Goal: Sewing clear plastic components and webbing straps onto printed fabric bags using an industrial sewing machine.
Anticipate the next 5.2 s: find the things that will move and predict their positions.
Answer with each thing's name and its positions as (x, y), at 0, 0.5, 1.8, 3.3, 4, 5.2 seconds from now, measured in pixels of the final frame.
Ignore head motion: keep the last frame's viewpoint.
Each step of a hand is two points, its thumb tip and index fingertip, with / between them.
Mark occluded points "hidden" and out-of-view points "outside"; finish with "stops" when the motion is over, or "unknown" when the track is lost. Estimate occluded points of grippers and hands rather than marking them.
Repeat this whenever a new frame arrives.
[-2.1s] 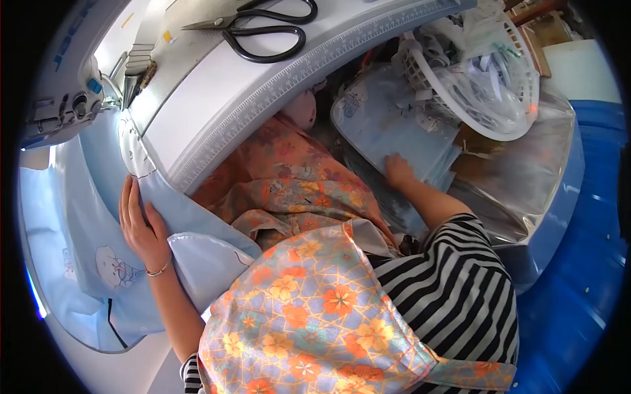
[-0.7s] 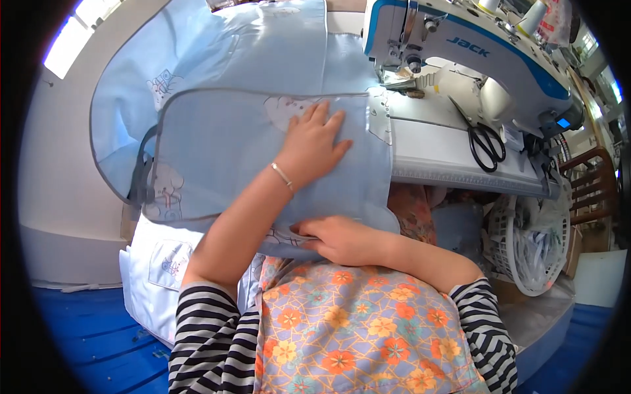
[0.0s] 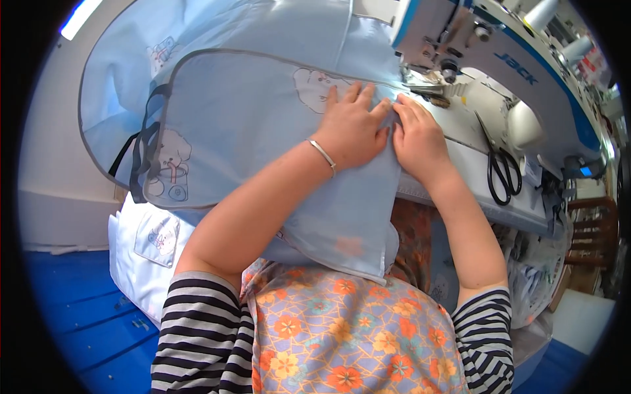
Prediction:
large light blue printed fabric bag: (237, 30) (117, 117) (117, 119) (179, 24) (254, 14) outside
gray-trimmed clear plastic and blue fabric panel: (271, 153) (271, 160) (277, 146) (268, 141) (269, 135) (261, 110)
left hand: (379, 125)/(382, 97) (310, 294)/(317, 284) (356, 272)/(373, 228) (389, 112)/(401, 97) (391, 112)/(397, 97) (364, 91)/(376, 79)
right hand: (396, 123)/(394, 105) (401, 120)/(399, 102) (393, 111)/(395, 94) (394, 120)/(394, 102) (414, 106)/(406, 94) (514, 252)/(511, 252)

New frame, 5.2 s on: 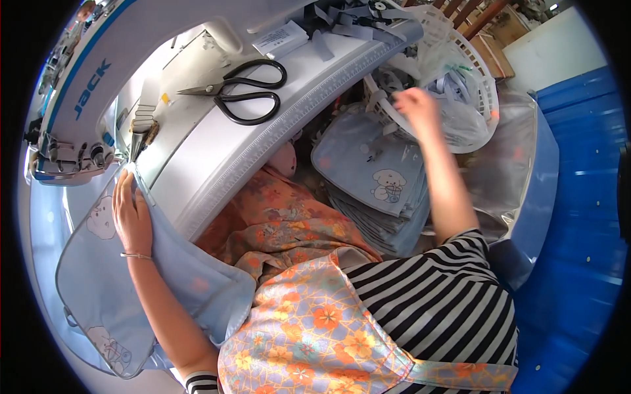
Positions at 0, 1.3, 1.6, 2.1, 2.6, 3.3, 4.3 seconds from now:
large light blue printed fabric bag: (51, 222) (46, 275) hidden (73, 334) hidden (44, 275) hidden
gray-trimmed clear plastic and blue fabric panel: (123, 276) (143, 283) (133, 283) (136, 280) (133, 273) (137, 283) (124, 271)
gray webbing strap: (385, 123) (105, 206) (104, 249) (99, 241) (96, 235) (95, 233) (91, 227)
left hand: (133, 192)/(130, 174) (91, 237)/(94, 235) (139, 189)/(138, 176) (145, 185)/(145, 176) (141, 179)/(140, 171) (129, 186)/(131, 170) (148, 197)/(140, 182)
right hand: (396, 95)/(394, 98) (140, 167)/(144, 166) (138, 159)/(143, 155) (149, 155)/(140, 158) (161, 167)/(154, 167) (226, 253)/(204, 249) (191, 233)/(174, 226)

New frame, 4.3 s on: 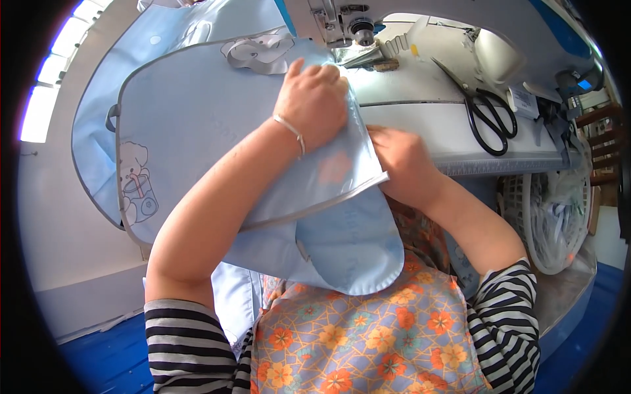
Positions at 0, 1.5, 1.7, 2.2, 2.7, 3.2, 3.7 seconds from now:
large light blue printed fabric bag: (123, 54) (320, 222) (308, 208) (319, 189) (243, 204) (245, 212) (238, 206)
gray-trimmed clear plastic and blue fabric panel: (232, 133) (220, 124) (208, 120) (208, 124) (214, 123) (223, 128) (225, 124)
gray webbing strap: (246, 61) (246, 61) (246, 61) (237, 69) (308, 71) (309, 89) (308, 95)
left hand: (338, 100)/(340, 81) (329, 135)/(337, 106) (322, 119)/(327, 97) (232, 96)/(238, 86) (344, 119)/(340, 115) (343, 139)/(346, 131) (330, 145)/(335, 133)
right hand: (363, 166)/(356, 146) (364, 182)/(345, 162) (359, 177)/(340, 158) (281, 88)/(278, 79) (358, 105)/(347, 105) (395, 203)/(370, 199) (357, 227)/(341, 213)

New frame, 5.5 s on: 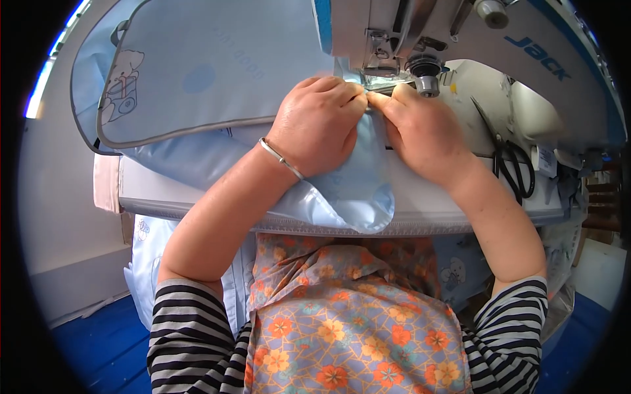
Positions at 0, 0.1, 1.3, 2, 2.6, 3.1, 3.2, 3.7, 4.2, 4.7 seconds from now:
large light blue printed fabric bag: (212, 158) (212, 155) (242, 125) (243, 116) (230, 101) (227, 107) (224, 109) (212, 111) (186, 169) (203, 164)
gray-trimmed clear plastic and blue fabric panel: (217, 64) (217, 64) (224, 51) (214, 54) (212, 50) (222, 45) (223, 45) (208, 35) (166, 48) (192, 50)
left hand: (350, 123)/(363, 103) (349, 120)/(361, 101) (331, 190)/(335, 163) (276, 189)/(306, 165) (295, 157)/(307, 135) (355, 146)/(353, 139) (350, 142)/(350, 136) (181, 91)/(188, 77) (326, 280)/(335, 256) (357, 187)/(361, 154)
right hand: (389, 116)/(373, 101) (389, 117)/(373, 101) (388, 118)/(376, 104) (390, 149)/(368, 133) (370, 141)/(355, 115) (376, 136)/(361, 113) (379, 134)/(362, 116) (343, 152)/(336, 129) (347, 219)/(337, 202) (378, 224)/(371, 214)

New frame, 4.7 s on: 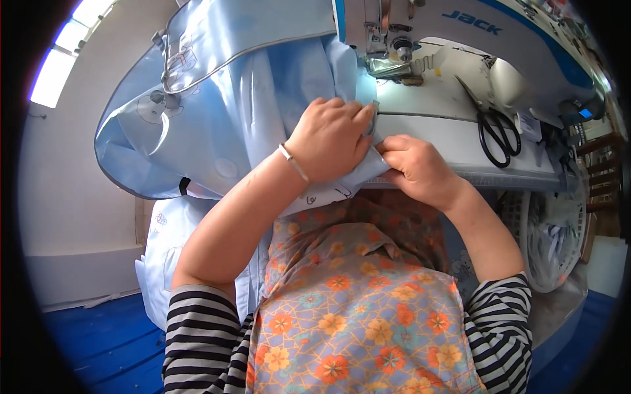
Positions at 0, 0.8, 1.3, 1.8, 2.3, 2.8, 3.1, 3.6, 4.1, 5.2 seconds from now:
large light blue printed fabric bag: (242, 118) (239, 93) (247, 87) (223, 73) (209, 77) (220, 86) (219, 100) (234, 131) (243, 148) (221, 122)
gray-trimmed clear plastic and blue fabric panel: (246, 30) (246, 7) (245, 3) outside outside outside outside outside (225, 24) (207, 3)
left hand: (367, 142)/(370, 116) (377, 112)/(366, 92) (343, 117)/(353, 99) (333, 89)/(339, 79) (264, 153)/(260, 138) (265, 144)/(256, 119) (326, 239)/(331, 222) (308, 136)/(262, 138) (222, 213)/(224, 213) (174, 201)/(178, 179)
right hand: (386, 176)/(380, 165) (404, 122)/(389, 115) (393, 113)/(380, 107) (372, 103)/(364, 94) (309, 98)/(303, 91) (337, 196)/(314, 165) (340, 184)/(330, 169) (353, 242)/(345, 233) (364, 229)/(352, 226) (376, 250)/(366, 234)

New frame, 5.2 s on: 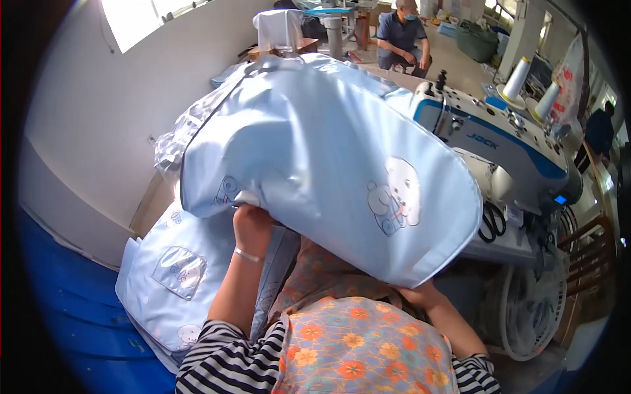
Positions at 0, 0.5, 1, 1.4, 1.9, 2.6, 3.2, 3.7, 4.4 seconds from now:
large light blue printed fabric bag: (315, 158) (291, 175) (304, 175) (317, 182) (337, 166) (321, 204) (328, 166) (342, 173) (352, 166)
gray-trimmed clear plastic and blue fabric panel: (340, 74) (304, 84) (335, 85) (353, 89) (369, 84) hidden hidden hidden hidden
left hand: (246, 195)/(256, 181) (197, 186)/(210, 175) (210, 147)/(221, 143) (210, 168)/(218, 165) (294, 127)/(291, 98) (266, 275)/(276, 260) (393, 242)/(400, 226) (379, 185)/(385, 173) (380, 183)/(389, 172)
right hand: (388, 284)/(384, 269) (371, 297)/(367, 288) (359, 302)/(351, 291) (371, 303)/(360, 291) (383, 274)/(377, 262) (380, 263)/(371, 252) (384, 251)/(375, 240) (393, 270)/(388, 257) (499, 324)/(505, 320)

